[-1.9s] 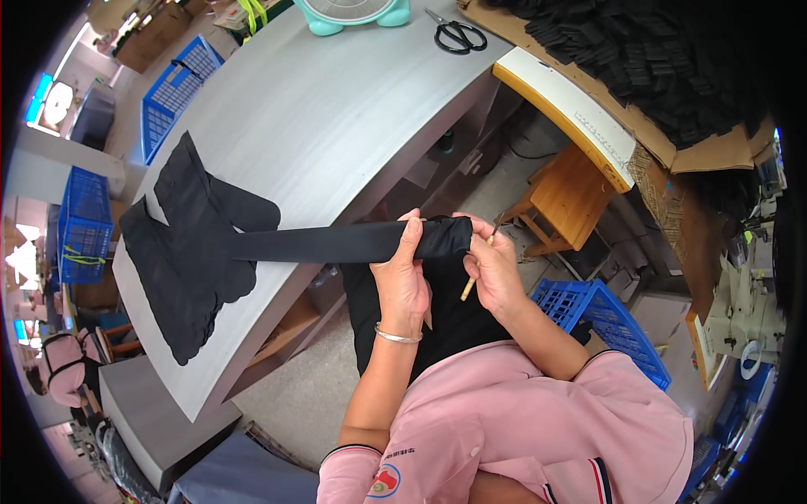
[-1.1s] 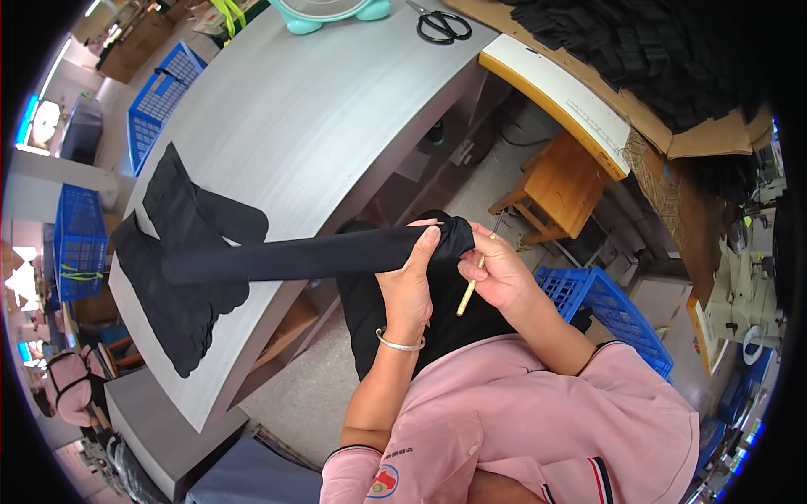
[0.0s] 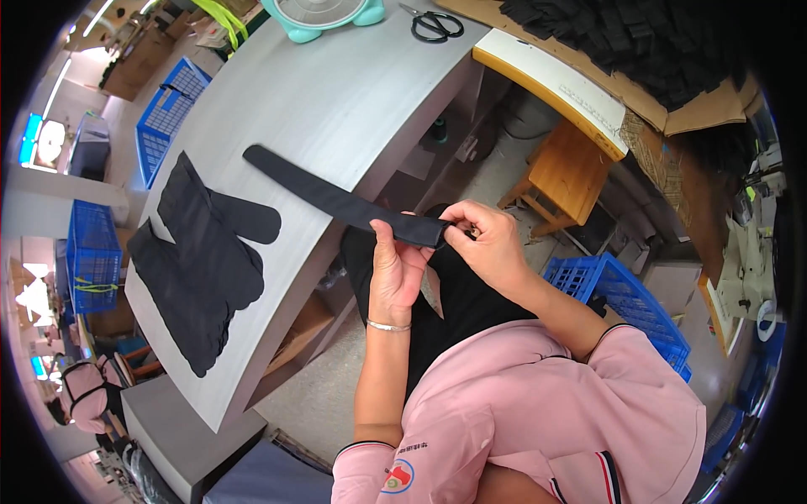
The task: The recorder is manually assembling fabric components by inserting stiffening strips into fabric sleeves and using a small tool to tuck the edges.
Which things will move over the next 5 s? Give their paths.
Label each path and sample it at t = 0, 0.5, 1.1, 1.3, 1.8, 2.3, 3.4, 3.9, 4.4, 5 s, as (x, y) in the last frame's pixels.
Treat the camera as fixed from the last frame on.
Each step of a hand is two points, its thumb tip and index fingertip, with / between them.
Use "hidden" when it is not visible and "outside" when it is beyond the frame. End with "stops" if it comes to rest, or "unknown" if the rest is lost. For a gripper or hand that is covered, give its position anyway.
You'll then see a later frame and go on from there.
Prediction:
black padded fabric strap: (343, 204) (335, 184) (334, 187) (336, 186) (329, 189) (345, 170) (363, 158) (390, 160) (421, 172) (351, 156)
wooden-handled awl: hidden hidden (497, 226) (449, 274) (472, 249) (438, 262) (445, 253) (427, 280) (410, 249) (390, 212)
left hand: (374, 220)/(407, 212) (353, 210)/(384, 205) (364, 211)/(394, 211) (354, 215)/(380, 214) (348, 213)/(380, 216) (350, 221)/(389, 214) (407, 243)/(368, 210) (405, 268)/(370, 251) (388, 261)/(366, 244) (378, 262)/(339, 240)
right hand: (449, 226)/(448, 220) (428, 234)/(429, 223) (426, 236)/(426, 229) (423, 246)/(428, 241) (430, 245)/(426, 233) (419, 242)/(418, 237) (425, 238)/(422, 231) (413, 270)/(409, 270) (401, 275)/(401, 260) (357, 228)/(356, 220)

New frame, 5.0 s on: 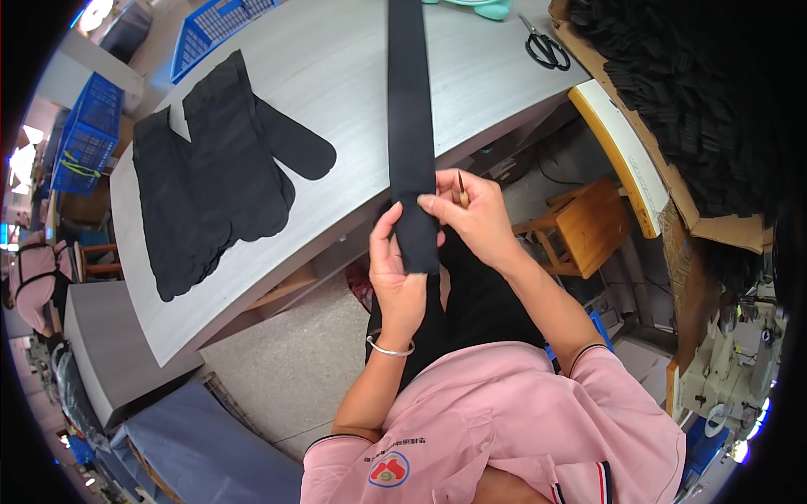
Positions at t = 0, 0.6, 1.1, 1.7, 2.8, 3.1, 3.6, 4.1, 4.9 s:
black padded fabric strap: (411, 129) (378, 156) (398, 155) (427, 228) (540, 395) hidden hidden hidden hidden
wooden-handled awl: (464, 199) (457, 212) (473, 234) (556, 305) (560, 282) (561, 277) (480, 81) (474, 72) (474, 72)
left hand: (432, 243)/(397, 205) (407, 217)/(404, 211) (429, 242)/(424, 234) (466, 213)/(457, 204) (429, 224)/(436, 220) (442, 232)/(450, 227) (289, 221)/(279, 204) (271, 212)/(264, 209) (377, 181)/(367, 173)
right hand: (424, 201)/(424, 192) (424, 219)/(428, 221) (444, 239)/(448, 241) (531, 319)/(534, 311) (535, 411)/(544, 409) (553, 283)/(558, 269) (443, 77)/(444, 72) (564, 89)/(560, 77) unknown

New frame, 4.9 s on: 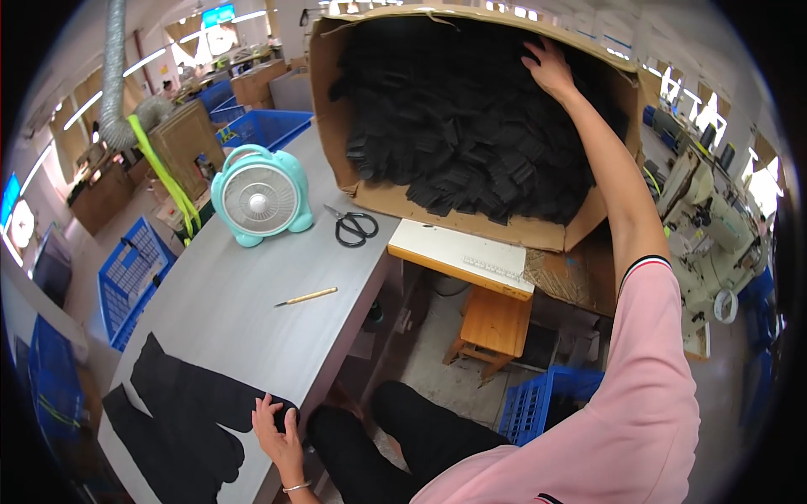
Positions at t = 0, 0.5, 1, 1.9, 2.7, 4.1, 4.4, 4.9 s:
gray stiffening strip: hidden (505, 86) (298, 322) (337, 416) (404, 401) (366, 407) (364, 409) (359, 409)
black fabric sleeve: (217, 393) (219, 394) (218, 396) (241, 401) (245, 382) (252, 388) stops
left hand: (290, 413)/(280, 410) (300, 406)/(283, 401) (327, 425)/(321, 400) (380, 420)/(381, 419) (323, 414)/(311, 402) (303, 425)/(297, 417) (300, 425)/(296, 416) (305, 424)/(306, 420)
right hand: (524, 57)/(525, 40) (517, 114)/(507, 105) (386, 407)/(377, 413) (328, 417)/(315, 391) (365, 391)/(363, 385) (314, 417)/(302, 393) (311, 421)/(305, 411) (320, 425)/(315, 414)

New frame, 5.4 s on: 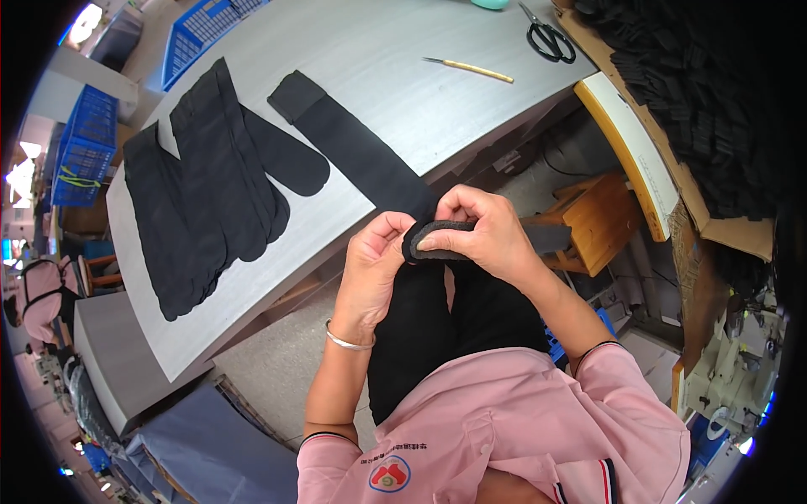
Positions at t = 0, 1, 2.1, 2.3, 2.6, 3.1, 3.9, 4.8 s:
gray stiffening strip: (498, 239) (494, 243) (510, 251) (508, 260) (515, 275) (517, 285) (518, 293) (515, 297)
black fabric sleeve: (358, 151) (358, 156) (378, 148) (415, 170) (417, 171) (419, 173) (427, 191) (411, 183)
left hand: (416, 233)/(418, 228) (421, 242)/(420, 242) (393, 212)/(392, 210) (411, 211)/(407, 214) (429, 210)/(422, 208) (408, 212)/(416, 215) (424, 199)/(454, 192) (437, 204)/(462, 193)
right hand: (429, 238)/(446, 220) (430, 248)/(442, 240) (409, 220)/(421, 210) (416, 212)/(425, 202) (423, 198)/(431, 191) (437, 198)/(436, 186) (444, 210)/(453, 198) (457, 204)/(470, 205)

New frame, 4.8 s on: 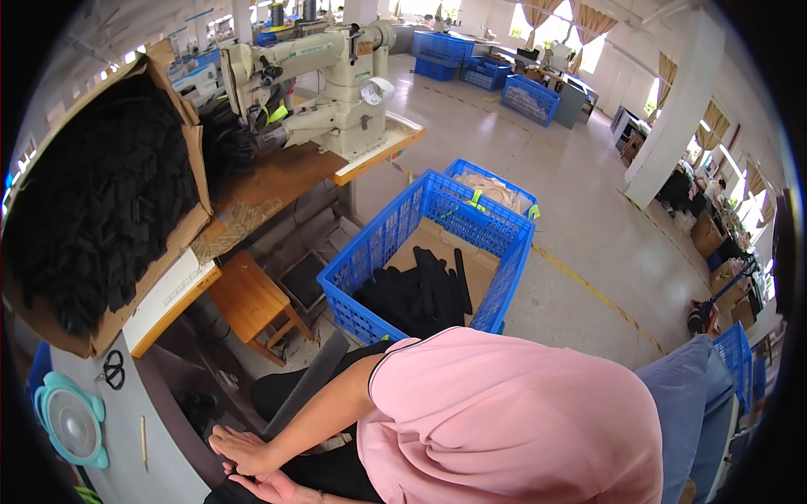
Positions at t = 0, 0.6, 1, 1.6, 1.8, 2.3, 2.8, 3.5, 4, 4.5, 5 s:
gray stiffening strip: (295, 401) (299, 400) (303, 390) (301, 410) (301, 398) (302, 403) (301, 409) (294, 415) (292, 422) (277, 418) (272, 431)
right hand: (233, 460)/(228, 454) (238, 470)/(234, 467) (235, 460)/(230, 449) (234, 475)/(235, 468) (240, 470)/(225, 459) (231, 466)/(222, 457) (271, 480)/(254, 478) (264, 469)/(260, 462) (267, 472)/(253, 463) (268, 465)/(255, 457) (241, 471)/(241, 460)

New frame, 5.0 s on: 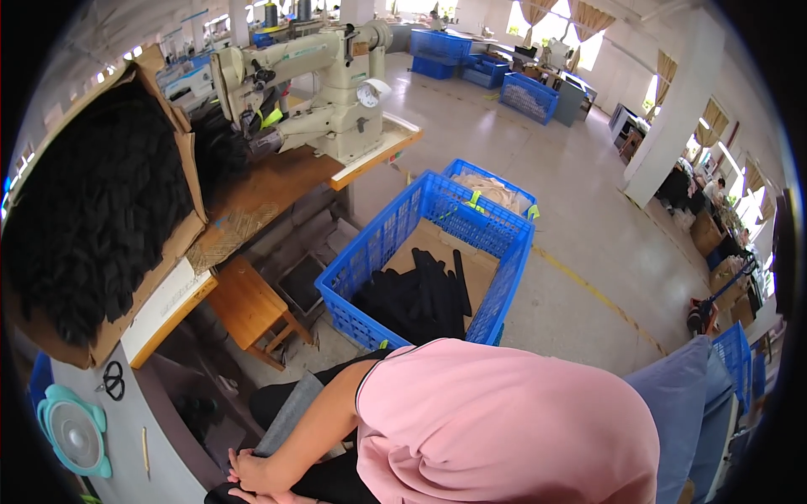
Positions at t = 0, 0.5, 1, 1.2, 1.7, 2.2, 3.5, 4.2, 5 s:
gray stiffening strip: (272, 440) (267, 446) (264, 454) (280, 446) (263, 453) (254, 487) (227, 488) (221, 492) (234, 501)
black fabric sleeve: (221, 494) (217, 492) (215, 495) outside outside outside outside outside outside
left hand: (231, 490)/(229, 478) (229, 491)/(229, 473) (230, 494)/(230, 481) (233, 493)/(235, 482) (233, 492)/(231, 473) outside outside/(205, 495) (204, 498)/(209, 485) outside/(218, 497)
right hand: (243, 479)/(242, 468) (252, 483)/(243, 474) (248, 462)/(217, 459) (276, 478)/(263, 478) (259, 466)/(249, 467) (260, 483)/(246, 502) (240, 485)/(233, 485) (251, 475)/(231, 485) (258, 479)/(232, 498)

